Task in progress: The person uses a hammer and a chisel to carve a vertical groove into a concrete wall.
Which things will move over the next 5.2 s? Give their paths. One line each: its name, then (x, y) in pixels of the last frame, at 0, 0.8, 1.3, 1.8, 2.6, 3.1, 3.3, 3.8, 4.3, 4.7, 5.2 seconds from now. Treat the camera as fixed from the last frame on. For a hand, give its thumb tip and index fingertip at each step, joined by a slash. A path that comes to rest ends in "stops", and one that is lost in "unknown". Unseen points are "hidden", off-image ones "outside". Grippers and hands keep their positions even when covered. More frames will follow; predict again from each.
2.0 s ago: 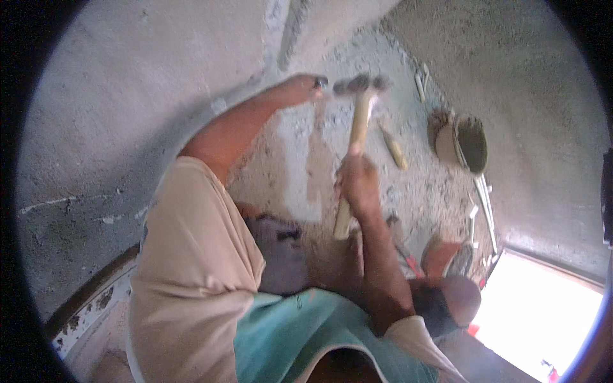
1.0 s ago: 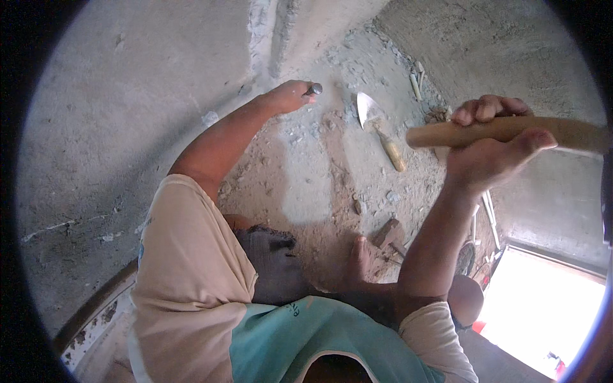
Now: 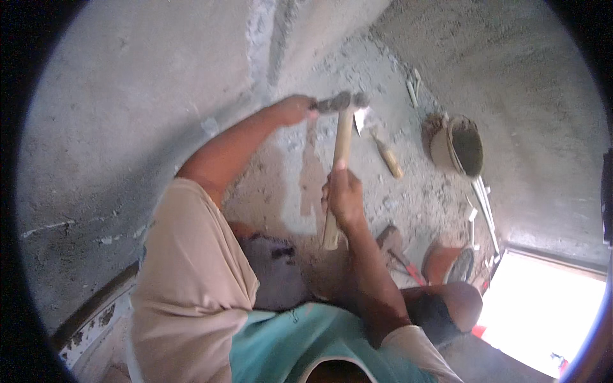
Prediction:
ball-peen hammer with wooden handle: (342, 153) (341, 158) (335, 191) (331, 187) stops
steel chisel: (312, 106) (300, 91) (271, 90) (247, 117) (60, 182) (61, 141) (68, 137) (67, 148) (70, 136) (68, 137) (56, 153)
pointed trowel with wooden handle: (374, 138) (374, 138) (374, 138) (374, 138) (374, 128) (334, 134) (325, 111) (382, 97) (289, 153) (301, 118) (379, 119)
left hand: (314, 100)/(314, 93) (306, 95)/(300, 91) (278, 98)/(269, 94) (259, 121)/(245, 118) (53, 169)/(37, 160) unknown
right hand: (339, 155)/(330, 169) (339, 161)/(328, 178) (351, 159)/(364, 160) (398, 143)/(407, 131) (386, 154)/(394, 152) (330, 141)/(340, 150) (330, 117)/(339, 132) (383, 109)/(382, 123) (292, 167)/(298, 161) (300, 144)/(307, 141) (370, 130)/(379, 137)

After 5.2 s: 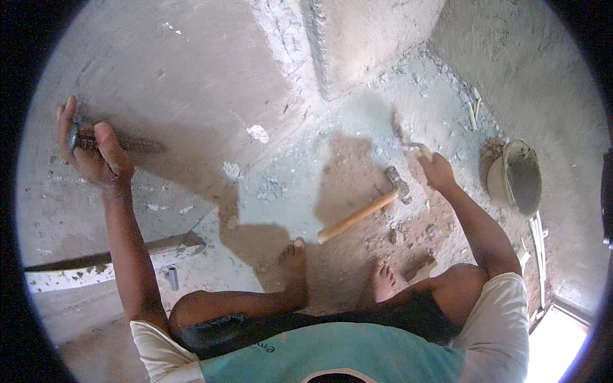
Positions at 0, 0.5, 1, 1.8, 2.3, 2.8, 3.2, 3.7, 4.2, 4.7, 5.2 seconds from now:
ball-peen hammer with wooden handle: (367, 211) (367, 211) (361, 210) (382, 212) (369, 85) (336, 139) (328, 141) outside (335, 106) (322, 158) (339, 125)
steel chisel: (113, 143) (285, 107) (308, 141) (324, 136) (312, 117) (312, 114) (315, 113) (311, 114) (318, 111) (312, 111) (322, 118)
pointed trowel with wooden handle: (410, 143) (419, 167) (343, 160) stops
left hand: (96, 122)/(88, 111) (287, 115)/(279, 98) (311, 147)/(312, 139) (321, 138)/(323, 132) (317, 126)/(316, 119) (318, 123)/(313, 120) (318, 122)/(317, 116) (317, 122)/(314, 117) (322, 122)/(319, 116) (312, 114)/(311, 109) (326, 128)/(323, 124)
right hand: (415, 157)/(426, 165) (425, 181)/(440, 181) (355, 205)/(363, 220) (393, 197)/(380, 209) (370, 114)/(365, 119) (336, 146)/(342, 166) (323, 150)/(336, 155) (330, 35)/(326, 61) (344, 119)/(347, 142) (318, 154)/(329, 168) (329, 146)/(339, 155)

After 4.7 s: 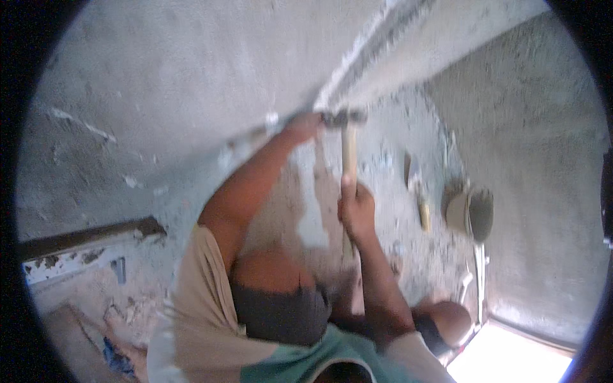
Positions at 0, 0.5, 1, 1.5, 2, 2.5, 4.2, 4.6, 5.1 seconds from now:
ball-peen hammer with wooden handle: (350, 172) (403, 156) (532, 96) (422, 127) (360, 163) (357, 163) (363, 200) (366, 198) (413, 170)
steel chisel: (323, 119) (333, 129) (325, 124) (326, 122) (329, 111) (332, 122) (320, 158) (341, 150) (339, 125)
left hand: (323, 122)/(321, 116) (336, 140)/(330, 135) (329, 133)/(323, 128) (331, 131)/(325, 127) (329, 125)/(324, 120) (332, 131)/(327, 125) (331, 162)/(327, 162) (350, 151)/(351, 154) (340, 116)/(342, 121)
right hand: (346, 168)/(344, 182) (384, 169)/(376, 177) (498, 115)/(451, 111) (415, 140)/(397, 162) (357, 178)/(349, 197) (362, 169)/(356, 181) (362, 199)/(354, 216) (366, 200)/(358, 215) (409, 180)/(395, 187)

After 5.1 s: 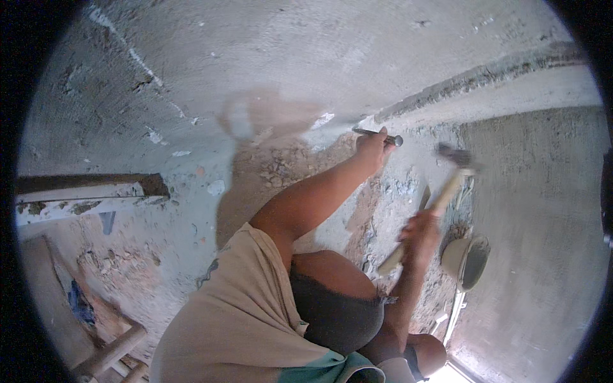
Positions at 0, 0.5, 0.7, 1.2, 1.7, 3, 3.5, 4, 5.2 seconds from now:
ball-peen hammer with wooden handle: (439, 205) (402, 198) (462, 199) (392, 197) (476, 210) (531, 224) (567, 221) (395, 209) (505, 205)
steel chisel: (377, 136) (374, 133) (376, 133) (373, 125) (378, 133) (376, 132) (372, 132) (368, 158) (380, 129)
left hand: (382, 128)/(381, 133) (384, 124)/(384, 129) (382, 123)/(383, 128) (381, 120)/(383, 123) (384, 128)/(382, 129) (378, 123)/(378, 125) (373, 120)/(375, 124) (383, 155)/(382, 158) (381, 120)/(383, 126)
right hand: (433, 214)/(417, 215) (401, 201)/(388, 214) (458, 215)/(439, 212) (397, 204)/(383, 217) (440, 197)/(437, 199) (488, 206)/(480, 196) (552, 230)/(533, 196) (394, 211)/(380, 226) (501, 216)/(480, 202)

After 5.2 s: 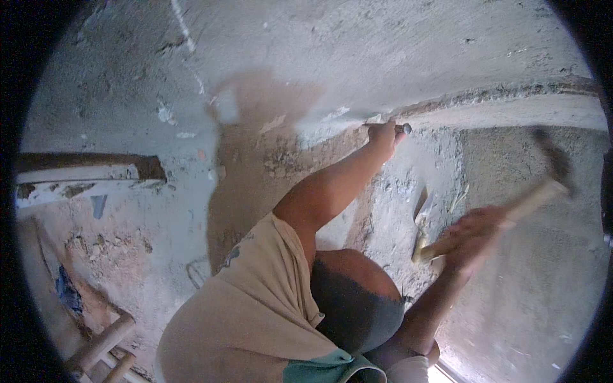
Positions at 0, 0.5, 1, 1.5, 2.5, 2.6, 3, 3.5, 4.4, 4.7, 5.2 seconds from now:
ball-peen hammer with wooden handle: (508, 214) (416, 198) (429, 189) (576, 241) (409, 198) (441, 208) (481, 216) (563, 230) (381, 226) (385, 220) (381, 220)
steel chisel: (387, 127) (387, 124) (390, 128) (388, 128) (386, 132) (384, 132) (395, 134) (392, 129) (372, 152) (418, 146) (429, 137)
left hand: (389, 120)/(391, 125) (389, 109)/(391, 112) (392, 122)/(394, 126) (392, 120)/(394, 125) (391, 123)/(392, 126) (387, 121)/(388, 124) (394, 123)/(395, 127) (394, 124)/(395, 125) (377, 144)/(378, 144) (422, 148)/(420, 146) (432, 148)/(426, 136)
right hand: (504, 224)/(484, 209) (421, 203)/(403, 214) (431, 192)/(419, 199) (554, 236)/(542, 201) (412, 202)/(396, 215) (443, 213)/(424, 219) (447, 198)/(447, 202) (552, 236)/(532, 207) (382, 222)/(366, 229) (391, 215)/(375, 219) (396, 213)/(379, 213)

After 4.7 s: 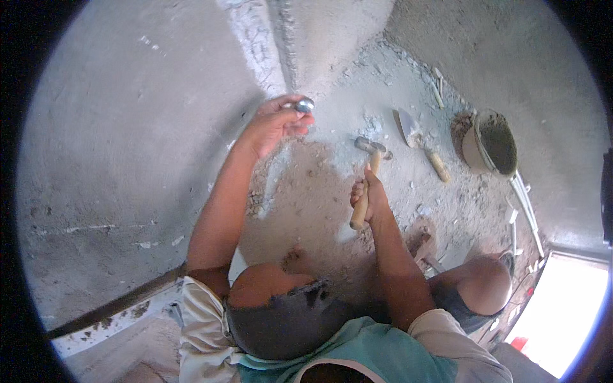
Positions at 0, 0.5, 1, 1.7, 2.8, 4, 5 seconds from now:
ball-peen hammer with wooden handle: (370, 174) (368, 177) (414, 164) (366, 172) (384, 170) (359, 198) (468, 126)
steel chisel: (300, 106) (309, 87) (321, 121) (323, 138) (337, 130) (316, 141) (336, 118)
left hand: (300, 106)/(307, 102) (320, 91)/(311, 87) (328, 127)/(325, 123) (326, 142)/(324, 135) (337, 141)/(335, 135) (315, 141)/(317, 136) (340, 128)/(336, 124)
right hand: (371, 165)/(361, 181) (375, 160)/(361, 172) (425, 153)/(403, 166) (370, 165)/(360, 185) (388, 164)/(374, 185) (362, 188)/(352, 206) (442, 142)/(421, 143)

